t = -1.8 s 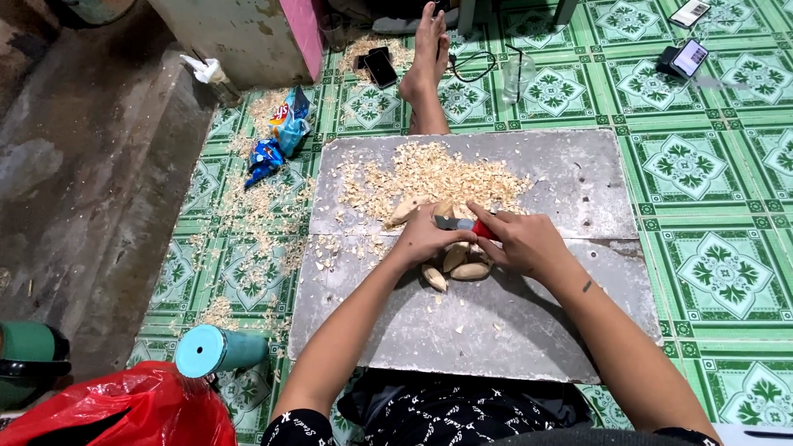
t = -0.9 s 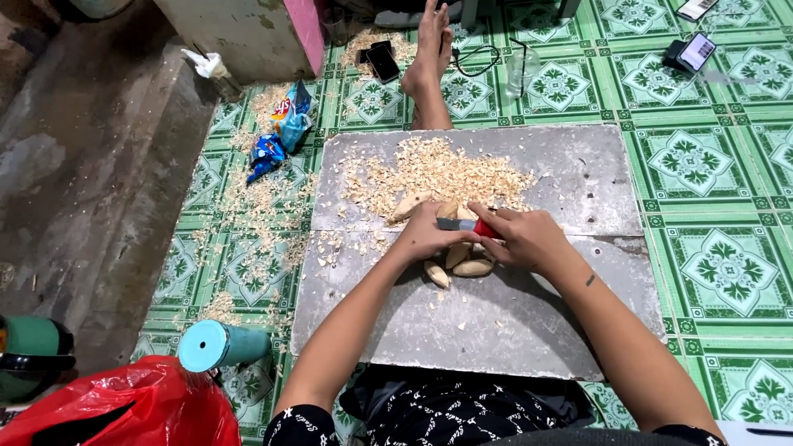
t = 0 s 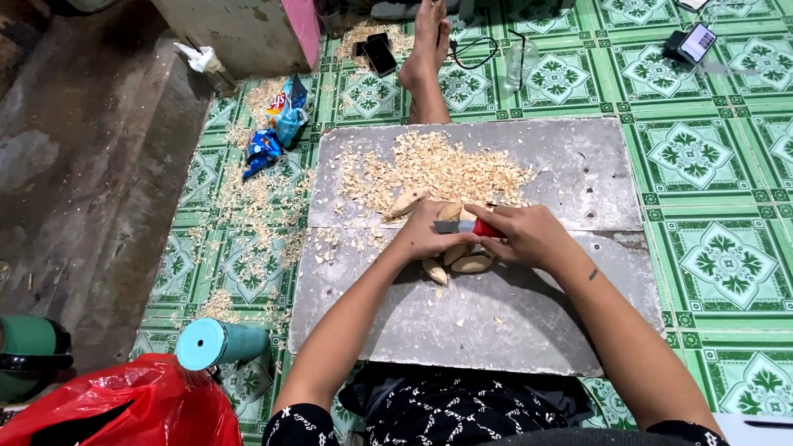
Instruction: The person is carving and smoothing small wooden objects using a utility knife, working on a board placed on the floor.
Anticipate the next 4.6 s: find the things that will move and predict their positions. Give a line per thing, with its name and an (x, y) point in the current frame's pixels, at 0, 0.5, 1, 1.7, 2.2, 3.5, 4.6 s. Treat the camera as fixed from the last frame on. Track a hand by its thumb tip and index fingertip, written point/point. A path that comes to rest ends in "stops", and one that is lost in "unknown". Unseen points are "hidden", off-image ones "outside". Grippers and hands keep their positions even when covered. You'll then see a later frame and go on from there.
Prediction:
red-handled utility knife: (486, 228) (490, 212) (482, 233) (488, 221) (487, 227) stops
left hand: (478, 240)/(456, 234) (479, 219)/(449, 223) (480, 247)/(460, 239) (478, 230)/(456, 224) (478, 239)/(458, 227) (478, 230)/(452, 222) (474, 235)/(451, 224)
right hand: (479, 239)/(468, 208) (482, 222)/(479, 191) (477, 246)/(466, 215) (484, 230)/(475, 198) (481, 238)/(467, 205) (479, 231)/(471, 197) (480, 238)/(466, 203)

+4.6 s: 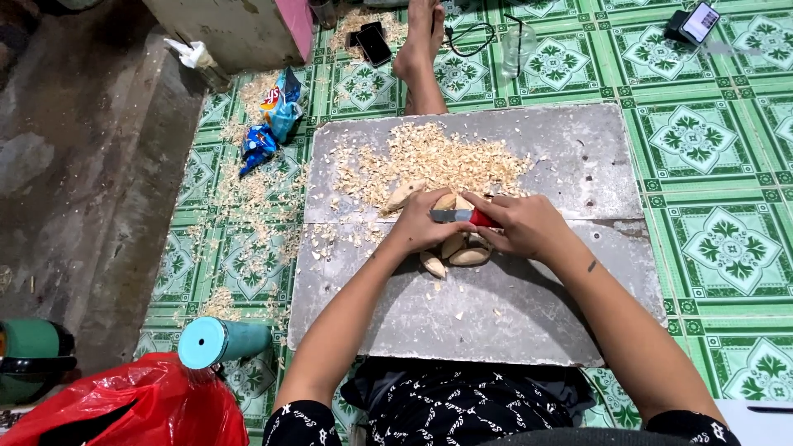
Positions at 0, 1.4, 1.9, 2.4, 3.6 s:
red-handled utility knife: (482, 218) (487, 202) (485, 216) stops
left hand: (473, 226)/(449, 216) (477, 209)/(460, 202) (480, 225)/(455, 215) (478, 213)/(454, 205) (477, 226)/(456, 214)
right hand: (479, 229)/(464, 195) (482, 211)/(477, 176) (480, 226)/(466, 192) (481, 218)/(474, 187) (480, 226)/(471, 195)

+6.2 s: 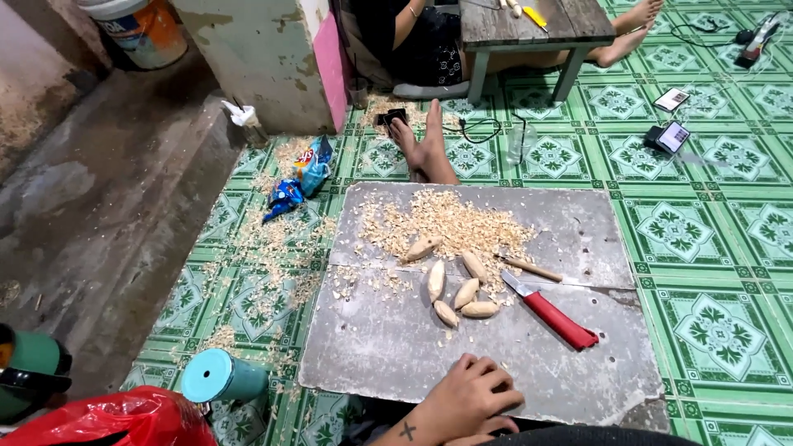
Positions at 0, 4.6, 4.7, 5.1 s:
left hand: (516, 425)/(515, 401) (517, 398)/(513, 387) (501, 382)/(499, 371) (446, 286)/(439, 271)

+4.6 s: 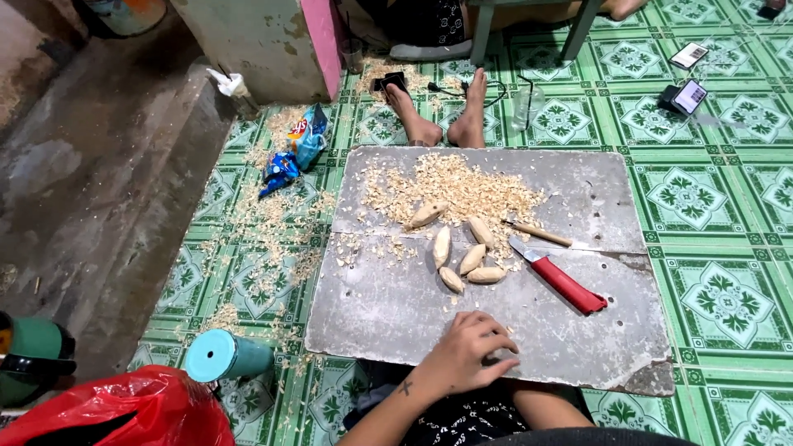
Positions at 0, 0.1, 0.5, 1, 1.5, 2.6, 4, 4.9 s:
red-handled utility knife: (558, 276) (558, 276) (558, 276) (547, 276) (525, 230) (502, 229) stops
small oval wooden carving: (442, 247) (442, 247) (441, 244) (447, 232) (453, 223) stops
left hand: (517, 362)/(513, 351) (501, 346)/(499, 335) (445, 252)/(438, 236) (448, 242)/(443, 227) (464, 230)/(472, 219) (488, 235)/(465, 238) (491, 246)/(471, 236) (489, 237)/(466, 234)

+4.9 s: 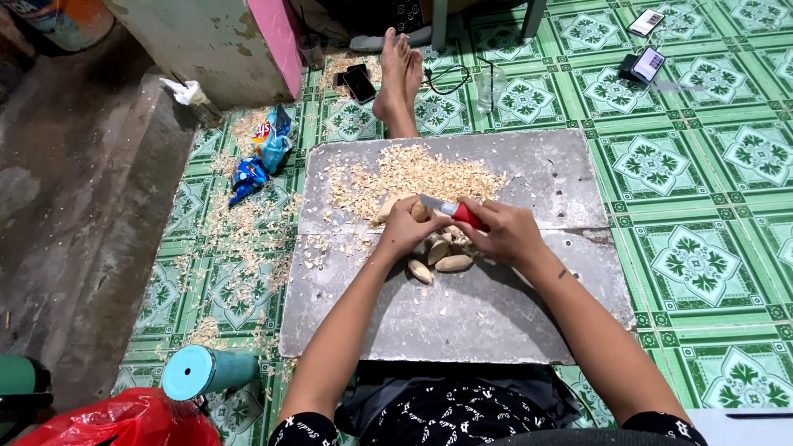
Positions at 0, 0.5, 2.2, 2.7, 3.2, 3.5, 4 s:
red-handled utility knife: (466, 214) (460, 227) (468, 220) (469, 220) (501, 194) (478, 209) (472, 218)
small oval wooden carving: (420, 212) (428, 216) hidden hidden (434, 202) stops
right hand: (461, 224)/(459, 200) (458, 235)/(450, 212) (464, 230)/(464, 212) (463, 231)/(464, 213) (485, 200)/(497, 190) (466, 219)/(474, 202) (467, 228)/(463, 204)

